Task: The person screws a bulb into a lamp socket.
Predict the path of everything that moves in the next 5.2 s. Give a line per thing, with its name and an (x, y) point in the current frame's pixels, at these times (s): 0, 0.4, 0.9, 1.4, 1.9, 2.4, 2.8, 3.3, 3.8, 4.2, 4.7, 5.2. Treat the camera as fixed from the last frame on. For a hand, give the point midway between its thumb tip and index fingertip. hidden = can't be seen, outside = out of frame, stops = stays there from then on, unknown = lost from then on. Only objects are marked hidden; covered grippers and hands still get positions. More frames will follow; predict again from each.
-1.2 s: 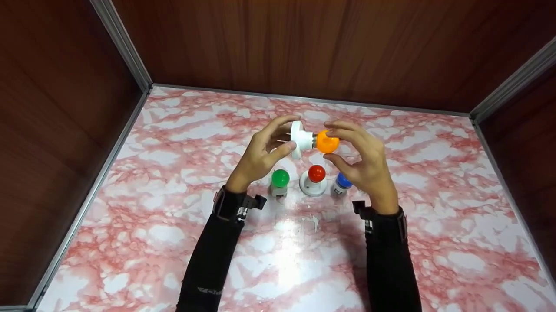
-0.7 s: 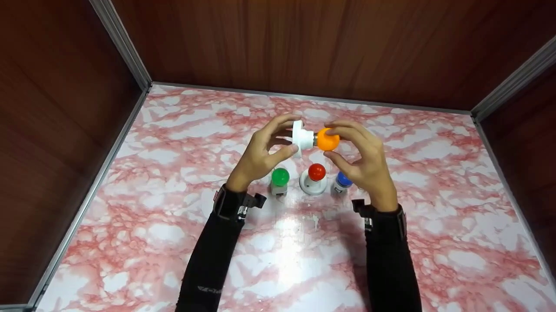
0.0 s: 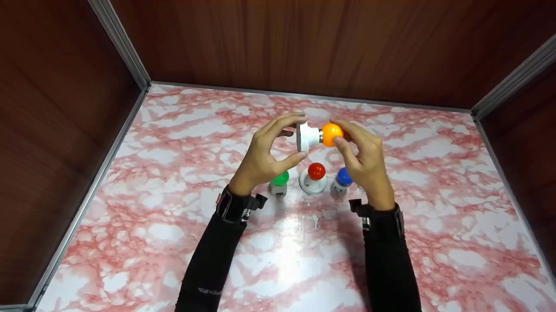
left hand: (310, 133) (308, 131) (303, 123) (304, 127) (310, 139) (312, 138) (305, 127) (307, 129) (310, 136) (312, 140) (312, 138) (303, 126)
right hand: (337, 126) (335, 126) (331, 135) (329, 140) (334, 134) (336, 132) (334, 136) stops

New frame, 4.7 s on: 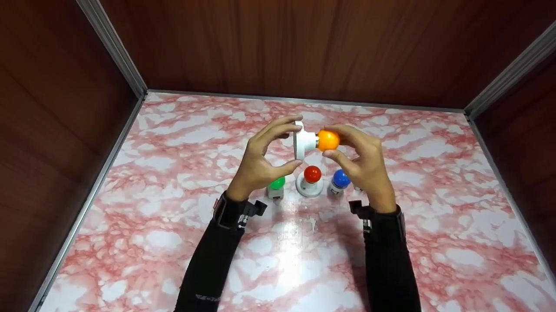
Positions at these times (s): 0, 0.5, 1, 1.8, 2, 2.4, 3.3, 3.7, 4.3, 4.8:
orange light bulb: (328, 140) (325, 142) (327, 141) (327, 142) (326, 141) (324, 136) (306, 140) (277, 151) (255, 173) (252, 183)
white lamp socket: (303, 140) (299, 141) (302, 141) (304, 142) (302, 141) (299, 144) (283, 153) (260, 161) (247, 182) (253, 193)
left hand: (305, 141) (297, 130) (301, 135) (304, 139) (302, 138) (302, 139) (290, 152) (263, 165) (254, 179) (260, 191)
right hand: (328, 138) (329, 141) (330, 141) (330, 141) (329, 139) (331, 135) (317, 137) (286, 148) (261, 171) (259, 179)

